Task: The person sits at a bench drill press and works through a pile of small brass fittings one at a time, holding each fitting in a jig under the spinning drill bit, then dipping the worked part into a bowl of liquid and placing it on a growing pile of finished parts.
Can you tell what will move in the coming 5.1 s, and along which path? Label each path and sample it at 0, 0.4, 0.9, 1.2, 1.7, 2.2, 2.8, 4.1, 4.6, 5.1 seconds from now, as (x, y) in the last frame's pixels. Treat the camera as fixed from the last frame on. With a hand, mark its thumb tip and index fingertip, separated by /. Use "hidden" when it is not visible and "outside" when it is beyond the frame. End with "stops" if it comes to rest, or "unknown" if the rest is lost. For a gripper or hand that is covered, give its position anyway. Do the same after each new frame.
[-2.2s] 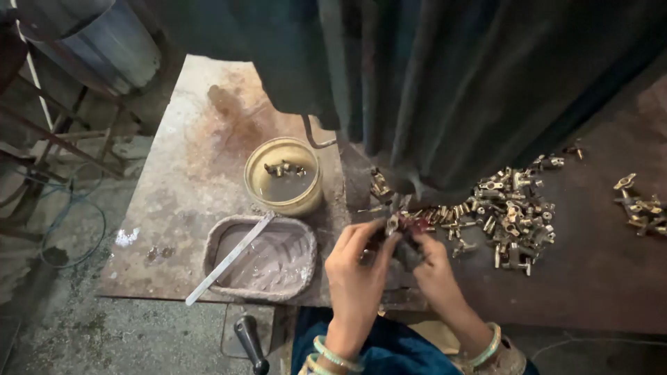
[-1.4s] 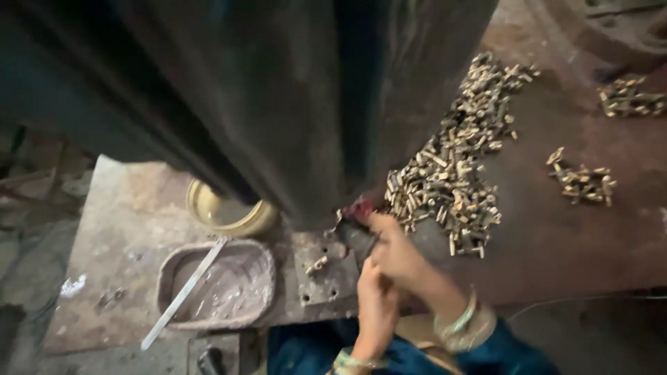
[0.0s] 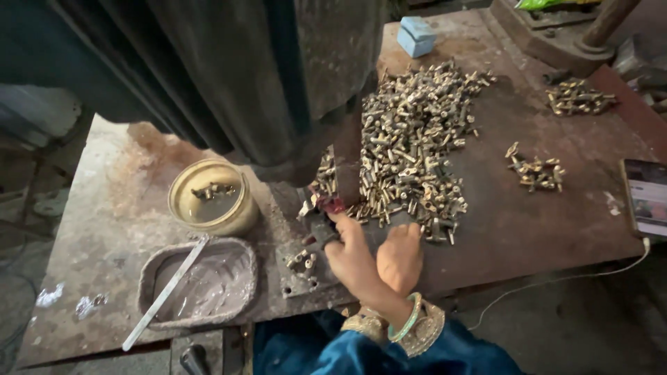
brass valve fitting: (308, 206) (307, 209) (317, 213) (323, 217) (322, 216) (329, 208) (320, 213) (310, 256) (246, 262) hidden
brass valve fitting: (311, 261) (311, 261) (311, 261) (311, 261) (311, 261) (311, 261) (311, 261) hidden hidden (307, 219)
small brass pin: hidden hidden hidden hidden (230, 288) (276, 300) hidden hidden hidden hidden
left hand: (415, 247)/(415, 239) (411, 232)/(403, 221) (261, 314)/(260, 302) (207, 301)/(208, 293) (220, 297)/(221, 289) (275, 314)/(269, 308) (274, 282)/(272, 264) (291, 266)/(286, 248) (254, 275)/(250, 255) (293, 232)/(275, 220)
right hand: (333, 241)/(327, 213) (335, 238)/(334, 208) (359, 252)/(351, 240) (341, 249)/(330, 240) (335, 253)/(320, 237) (351, 246)/(346, 222) (344, 248)/(343, 220) (352, 264)/(329, 241) (350, 275)/(324, 258) (320, 242)/(312, 225)

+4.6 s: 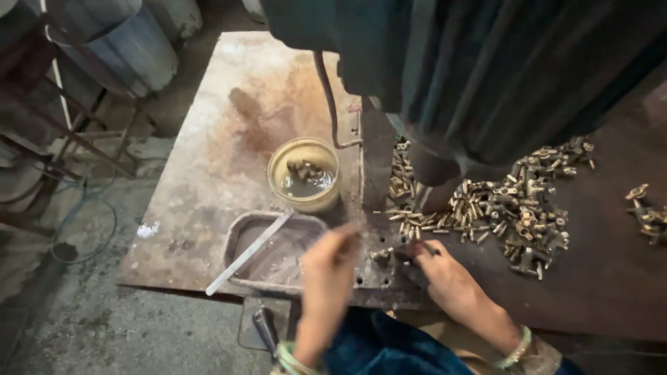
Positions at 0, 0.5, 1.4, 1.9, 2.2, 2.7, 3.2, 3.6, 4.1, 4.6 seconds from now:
brass valve fitting: hidden (409, 206) (407, 204) (399, 205) (406, 203) (396, 194) (413, 209) (413, 212) (412, 202) (412, 201)
brass valve fitting: hidden hidden (527, 252) (435, 269) (404, 264) (389, 258) stops
small brass pin: hidden hidden hidden hidden hidden hidden hidden (318, 251) (379, 276) hidden
left hand: (355, 248)/(355, 228) (410, 216)/(394, 200) (543, 256)/(527, 251) (419, 282)/(422, 264) (405, 280)/(410, 251) (442, 295)/(443, 288) (305, 256)/(302, 254) (308, 255)/(310, 249) (377, 289)/(373, 283) (371, 272)/(382, 244)
right hand: (433, 273)/(411, 250) (416, 233)/(408, 215) (432, 240)/(418, 202) (415, 214)/(397, 199) (431, 223)/(406, 197) (424, 239)/(424, 212) (428, 240)/(415, 222) (427, 246)/(411, 223) (432, 244)/(434, 217) (435, 236)/(438, 214)

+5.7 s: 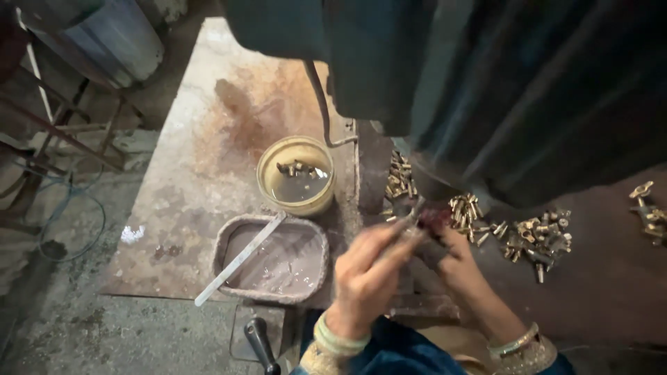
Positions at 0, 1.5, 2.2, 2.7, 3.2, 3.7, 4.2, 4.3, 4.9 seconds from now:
brass valve fitting: hidden (405, 240) (405, 221) (405, 207) (408, 196) (396, 205) (415, 216) (419, 214) (409, 209)
left hand: (393, 257)/(413, 235) (409, 264)/(400, 240) (484, 270)/(481, 257) (473, 280)/(446, 268) (487, 287)/(494, 274) (512, 306)/(514, 285) (300, 262)/(300, 255) (304, 258)/(303, 254) (359, 294)/(355, 283)
right hand: (429, 245)/(421, 224) (410, 260)/(404, 236) (420, 242)/(410, 236) (434, 239)/(422, 202) (416, 247)/(422, 215) (428, 244)/(418, 211) (441, 259)/(439, 230) (444, 259)/(450, 235) (428, 256)/(436, 227)

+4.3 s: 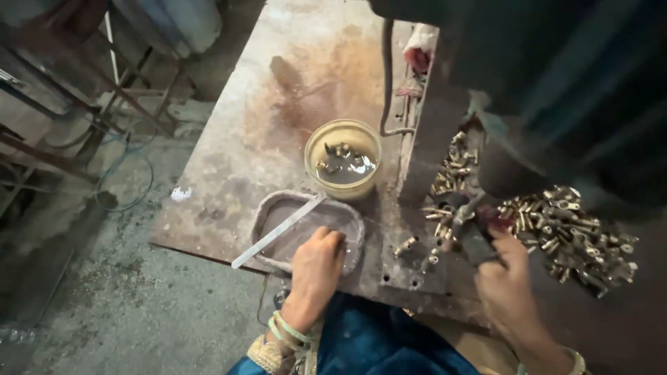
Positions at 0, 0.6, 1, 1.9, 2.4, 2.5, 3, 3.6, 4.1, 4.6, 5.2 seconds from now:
brass valve fitting: (463, 215) (454, 208) (458, 211) (460, 213) (440, 266) (442, 241) hidden hidden hidden hidden hidden
brass valve fitting: (431, 258) (431, 258) (431, 258) (431, 258) (431, 258) (431, 258) (431, 258) (431, 258) (431, 258) (434, 252) (441, 223)
left hand: (343, 243)/(342, 239) (396, 285)/(393, 274) (422, 288)/(422, 281) (414, 265)/(404, 242) (415, 269)/(430, 242) (405, 272)/(418, 239) (376, 195)/(355, 160) (395, 248)/(404, 305) (406, 250)/(404, 227) (441, 258)/(433, 234) (483, 310)/(489, 278)
right hand: (485, 263)/(494, 240) (468, 258)/(481, 229) (479, 254)/(482, 227) (475, 245)/(459, 221) (469, 281)/(464, 247) (466, 284)/(456, 252) (464, 328)/(447, 303) (445, 341)/(430, 333) (483, 271)/(476, 251) (456, 272)/(444, 236) (459, 245)/(453, 224)

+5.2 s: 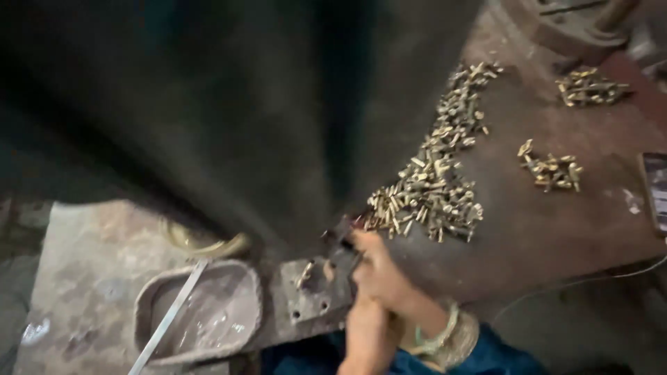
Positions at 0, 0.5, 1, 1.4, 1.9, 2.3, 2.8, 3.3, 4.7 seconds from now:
brass valve fitting: (324, 251) (324, 226) (322, 235) (320, 239) (314, 237) (328, 232) (323, 240) (323, 227) (323, 236)
brass valve fitting: hidden (419, 235) (371, 343) (336, 307) (316, 294) stops
small brass pin: hidden hidden hidden hidden hidden hidden (238, 312) (300, 321) hidden
left hand: (393, 313)/(387, 280) (430, 231)/(418, 221) (366, 341)/(373, 335) (344, 324)/(349, 290) (386, 280)/(386, 272) (235, 324)/(232, 317) (230, 315)/(228, 306) (299, 340)/(293, 331) (296, 317)/(283, 297)
right hand: (345, 266)/(332, 250) (353, 266)/(330, 230) (341, 243)/(321, 230) (341, 248)/(322, 225) (343, 249)/(318, 229) (350, 265)/(332, 251) (340, 267)/(318, 239) (354, 266)/(340, 232) (345, 264)/(324, 247)

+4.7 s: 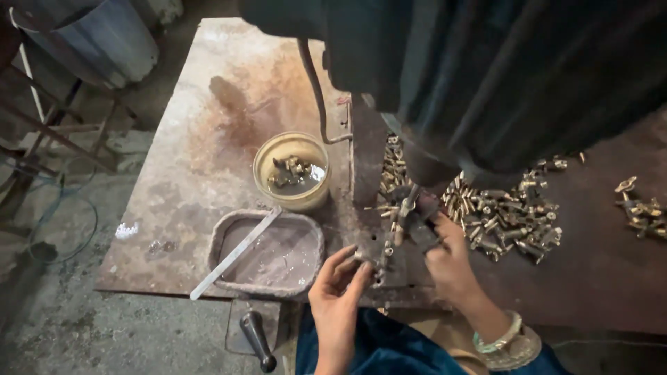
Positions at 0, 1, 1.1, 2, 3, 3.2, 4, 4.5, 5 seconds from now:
brass valve fitting: (406, 207) (334, 205) (301, 173) hidden hidden hidden hidden hidden hidden
brass valve fitting: (387, 252) hidden hidden hidden (404, 208) (396, 208) (414, 210) stops
left hand: (366, 272)/(356, 252) (328, 219)/(321, 199) (309, 208)/(304, 187) (467, 256)/(486, 233) (373, 283)/(374, 248) (405, 270)/(415, 250) (297, 260)/(299, 255) (312, 272)/(315, 266) (377, 294)/(375, 281)
right hand: (421, 239)/(405, 217) (428, 279)/(408, 257) (422, 274)/(396, 254) (416, 248)/(428, 216) (414, 215)/(391, 195) (410, 218)/(393, 206) (428, 244)/(419, 218) (420, 251)/(405, 224) (423, 243)/(409, 221)

